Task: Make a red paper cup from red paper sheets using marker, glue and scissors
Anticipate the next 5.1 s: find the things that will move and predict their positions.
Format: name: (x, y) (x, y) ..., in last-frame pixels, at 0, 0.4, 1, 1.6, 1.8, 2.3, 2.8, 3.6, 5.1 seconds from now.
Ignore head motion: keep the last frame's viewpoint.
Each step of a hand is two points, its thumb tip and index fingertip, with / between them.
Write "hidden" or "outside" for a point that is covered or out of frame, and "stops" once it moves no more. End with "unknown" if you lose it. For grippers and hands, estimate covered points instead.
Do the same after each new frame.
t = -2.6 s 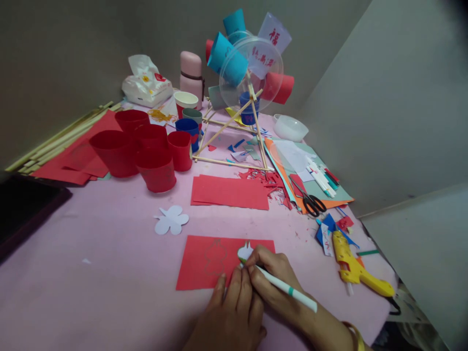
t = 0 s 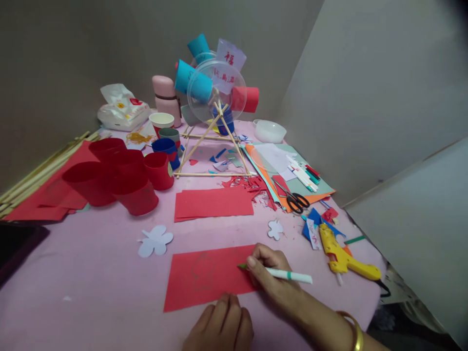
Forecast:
white marker with green tip: (278, 273) (279, 266) (273, 271) (270, 272) (268, 272) (266, 273) (266, 274) (265, 278) (264, 283)
right hand: (247, 257)/(256, 273) (249, 256)/(255, 258) (246, 259)/(247, 263) (244, 261)/(246, 266) (243, 259)/(244, 264) (242, 259)/(243, 264) (242, 261)/(243, 266) (241, 265)/(241, 271) (241, 274)/(240, 283)

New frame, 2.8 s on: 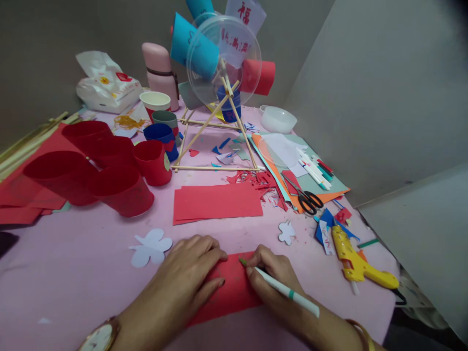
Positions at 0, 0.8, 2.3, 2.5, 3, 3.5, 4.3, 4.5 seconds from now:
white marker with green tip: (281, 288) (280, 291) (280, 299) (281, 298) (285, 297) (291, 288) (285, 300) (285, 302)
right hand: (252, 270)/(253, 276) (251, 275)/(251, 282) (252, 286)/(251, 298) (255, 289)/(252, 297) (260, 290)/(256, 299) (260, 285)/(261, 290) (258, 292)/(257, 301) (257, 295)/(257, 303)

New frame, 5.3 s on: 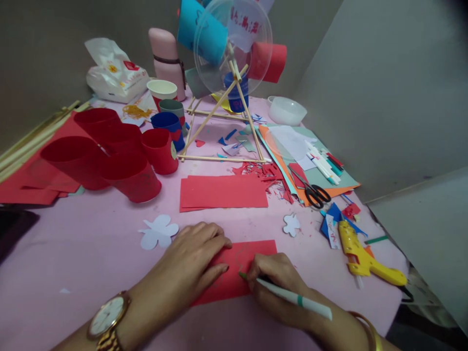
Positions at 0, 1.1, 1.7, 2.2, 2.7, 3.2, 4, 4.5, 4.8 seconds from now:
white marker with green tip: (286, 294) (288, 296) (290, 290) (307, 282) (293, 330) (288, 329) (292, 327) (294, 325) (295, 323)
left hand: (224, 261)/(230, 251) (223, 263)/(230, 252) (224, 262)/(230, 252) (225, 260)/(245, 262) (231, 270)/(246, 260) stops
right hand: (257, 285)/(257, 293) (263, 294)/(260, 301) (264, 288)/(264, 297) (265, 267)/(270, 267) (258, 295)/(258, 306) (256, 294)/(253, 306) (262, 291)/(259, 304) (260, 290)/(259, 301) (261, 290)/(260, 299)

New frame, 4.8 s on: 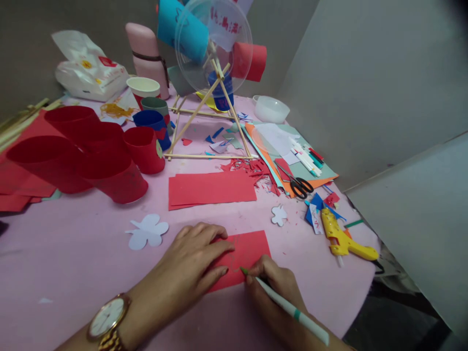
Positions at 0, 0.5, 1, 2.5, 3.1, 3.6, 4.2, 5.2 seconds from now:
white marker with green tip: (284, 304) (292, 291) (286, 298) (292, 301) (295, 297) (292, 293) (288, 292) (287, 289)
right hand: (253, 278)/(252, 287) (256, 275)/(259, 283) (253, 278)/(254, 286) (259, 278)/(261, 288) (261, 275)/(263, 282) (260, 270)/(261, 277) (257, 269)/(257, 276) (256, 264)/(256, 272)

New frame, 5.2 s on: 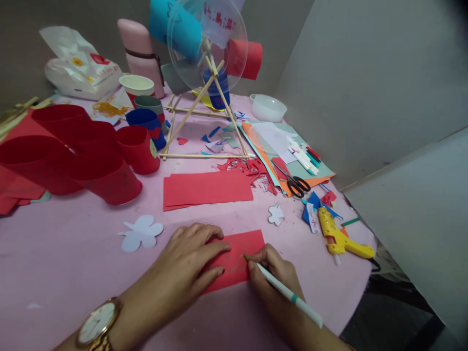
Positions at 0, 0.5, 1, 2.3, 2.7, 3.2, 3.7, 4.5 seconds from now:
white marker with green tip: (283, 290) (283, 287) (282, 284) (277, 265) (276, 265) (273, 262) (270, 260) (270, 258)
right hand: (253, 265)/(253, 272) (254, 262)/(255, 270) (253, 260)/(254, 265) (247, 251)/(250, 258) (246, 250)/(249, 257) (245, 249)/(248, 256) (244, 247)/(246, 253) (242, 245)/(244, 251)

